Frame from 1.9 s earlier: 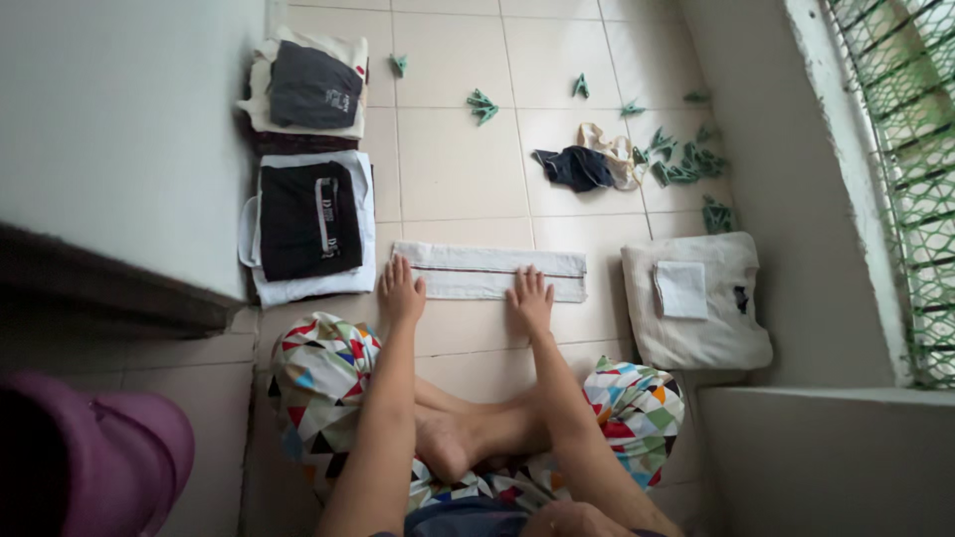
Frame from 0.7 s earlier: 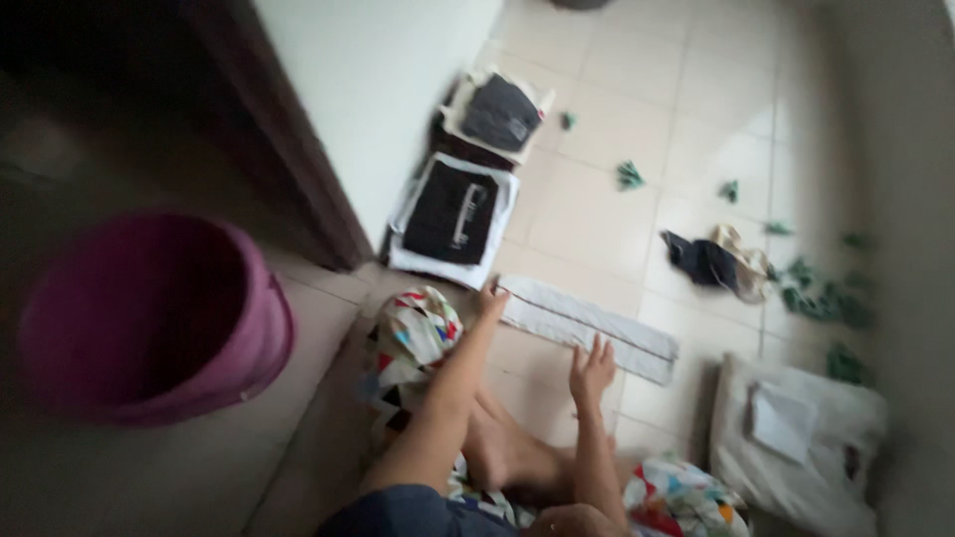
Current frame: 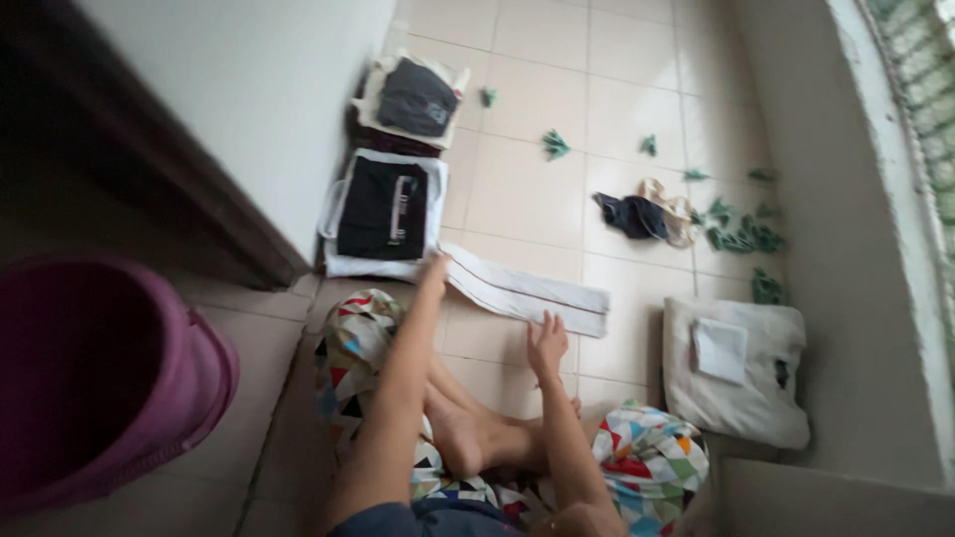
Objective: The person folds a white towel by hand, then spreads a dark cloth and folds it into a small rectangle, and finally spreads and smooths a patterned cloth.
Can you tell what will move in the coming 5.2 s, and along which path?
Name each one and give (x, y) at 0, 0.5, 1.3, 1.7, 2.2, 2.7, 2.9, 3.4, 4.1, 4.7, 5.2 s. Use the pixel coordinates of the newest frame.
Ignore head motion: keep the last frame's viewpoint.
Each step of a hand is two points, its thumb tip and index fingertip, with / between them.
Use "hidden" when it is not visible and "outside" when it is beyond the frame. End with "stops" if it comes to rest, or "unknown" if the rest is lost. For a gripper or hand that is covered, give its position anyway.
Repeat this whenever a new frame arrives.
white towel with a thin dark stripe: (522, 295) (527, 297) (534, 292) (536, 294) (537, 294) (538, 294) (540, 294) (539, 297) (550, 304) (550, 300) (531, 287)
left hand: (454, 247)/(445, 246) (530, 320)/(534, 308) (517, 319)/(501, 298) (515, 319)/(499, 300) (516, 320)/(502, 302) (514, 320)/(502, 304) (513, 319)/(502, 303) (514, 320)/(503, 301) (534, 276)/(522, 268) (543, 313)/(544, 287) (530, 277)/(529, 287)
right hand: (529, 316)/(550, 302) (546, 300)/(531, 297) (570, 287)/(570, 272) (573, 303)/(578, 281) (585, 299)/(588, 289) (578, 306)/(587, 286) (579, 308)/(592, 286) (582, 306)/(587, 303) (592, 304)/(604, 300) (583, 301)/(586, 284) (520, 302)/(529, 282)

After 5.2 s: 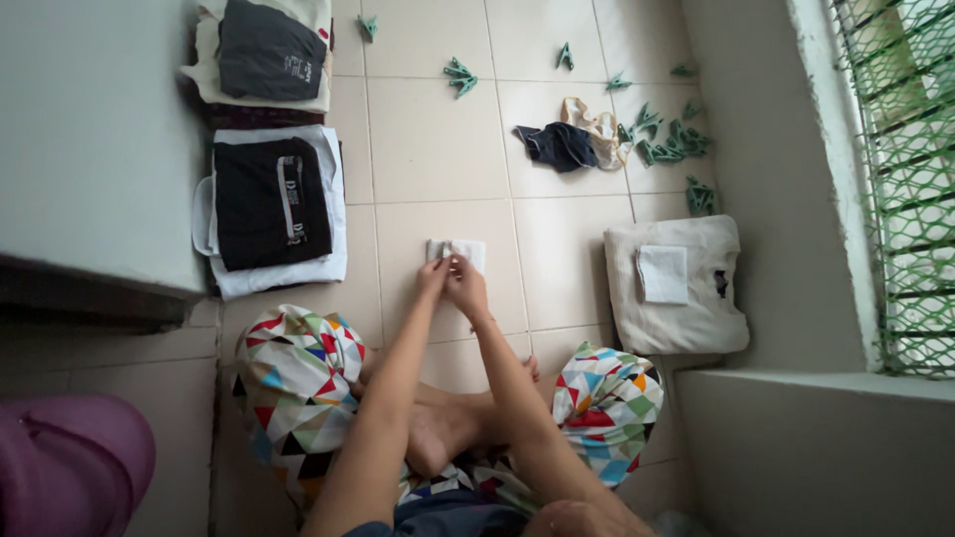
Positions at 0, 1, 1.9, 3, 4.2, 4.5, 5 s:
white towel with a thin dark stripe: (457, 257) (431, 263) (457, 287) (472, 253) stops
left hand: (453, 248)/(455, 256) (418, 270)/(407, 258) (456, 298)/(438, 295) (459, 288)/(437, 259) (450, 284)/(447, 258) stops
right hand: (448, 278)/(453, 253) (431, 281)/(438, 254) (452, 296)/(472, 271) (470, 290)/(494, 267) (452, 254)/(461, 229) (451, 231)/(464, 206) (449, 264)/(448, 239)

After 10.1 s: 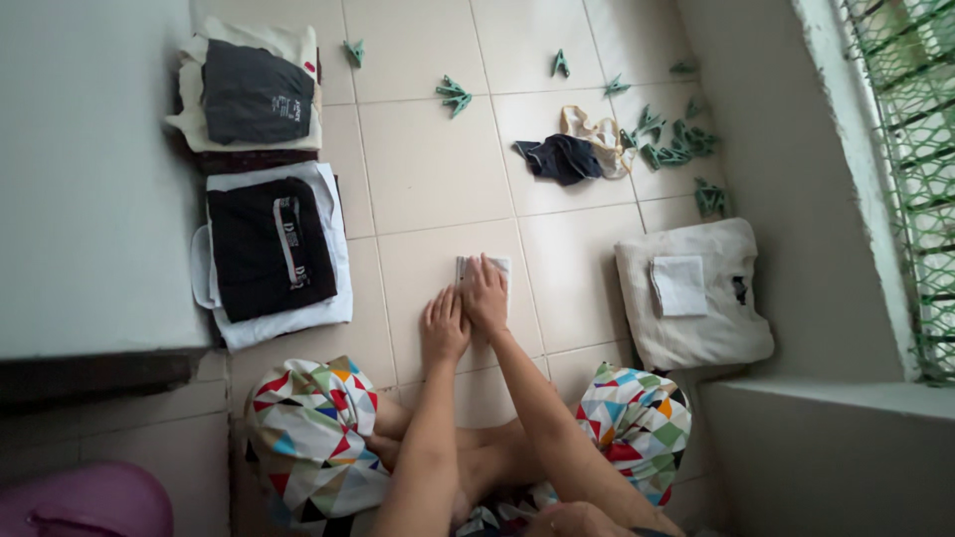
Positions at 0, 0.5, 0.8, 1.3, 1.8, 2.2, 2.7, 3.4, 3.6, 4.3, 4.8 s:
white towel with a thin dark stripe: (483, 280) (481, 274) (473, 269) (478, 270) (477, 269) (477, 269) (477, 269) (477, 269) (480, 269) (495, 284) (513, 306)
right hand: (465, 283)/(473, 259) (466, 284)/(467, 253) (479, 244)/(488, 221) (495, 272)/(503, 254) (456, 252)/(462, 223) (458, 280)/(449, 252) (458, 237)/(466, 212) (484, 259)/(473, 231) (481, 266)/(474, 241) (506, 268)/(516, 262) (520, 308)/(533, 300)

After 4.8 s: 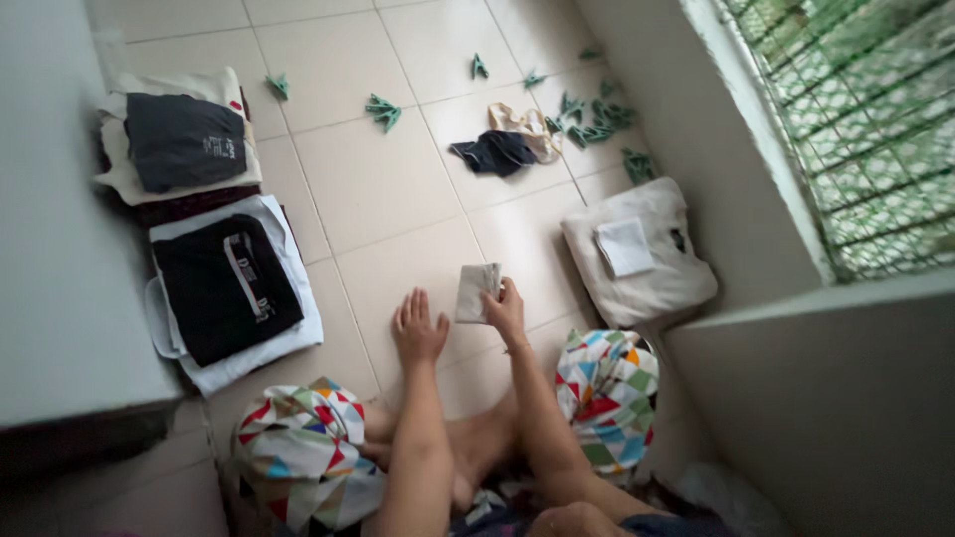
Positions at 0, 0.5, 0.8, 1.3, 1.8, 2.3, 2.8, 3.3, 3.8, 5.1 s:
white towel with a thin dark stripe: (477, 292) (549, 321) (552, 313) (655, 264) (645, 257) stops
dark navy cloth: (495, 152) (495, 152) (495, 152) (495, 152) (495, 152) (492, 161) (469, 284) (465, 304) (500, 324) (426, 253)
left hand: (442, 313)/(422, 289) (449, 336)/(428, 304) (456, 347)/(425, 308) (470, 346)/(421, 307) (462, 325)/(426, 304) (456, 325)/(424, 301) (449, 341)/(430, 309) (459, 358)/(462, 351) (421, 354)/(425, 336) (360, 310)/(355, 297)
right hand: (483, 291)/(494, 282) (554, 323)/(550, 319) (578, 307)/(572, 302) (662, 268)/(677, 268) (482, 200)/(489, 177) (502, 170)/(506, 165) (471, 341)/(469, 334) (480, 366)/(481, 354) (597, 324)/(592, 311) (522, 306)/(521, 284)

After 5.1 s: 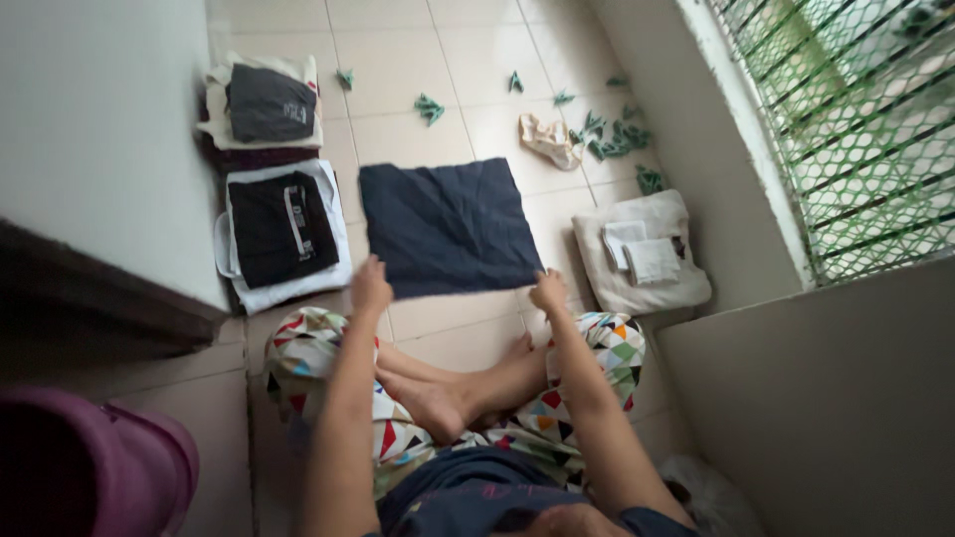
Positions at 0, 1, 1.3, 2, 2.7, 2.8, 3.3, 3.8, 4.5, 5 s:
left hand: (384, 264)/(381, 253) (424, 298)/(412, 270) (413, 285)/(379, 272) (440, 254)/(423, 232) (410, 242)/(381, 227) (437, 242)/(424, 222) (419, 239)/(402, 219) (389, 247)/(371, 226) (394, 259)/(368, 238) (410, 306)/(366, 279)
right hand: (532, 285)/(533, 265) (481, 170)/(481, 137) (478, 280)/(499, 262) (447, 256)/(454, 232) (494, 234)/(516, 218) (463, 237)/(471, 214) (471, 230)/(485, 207) (500, 239)/(524, 221) (509, 257)/(535, 244) (519, 286)/(545, 268)

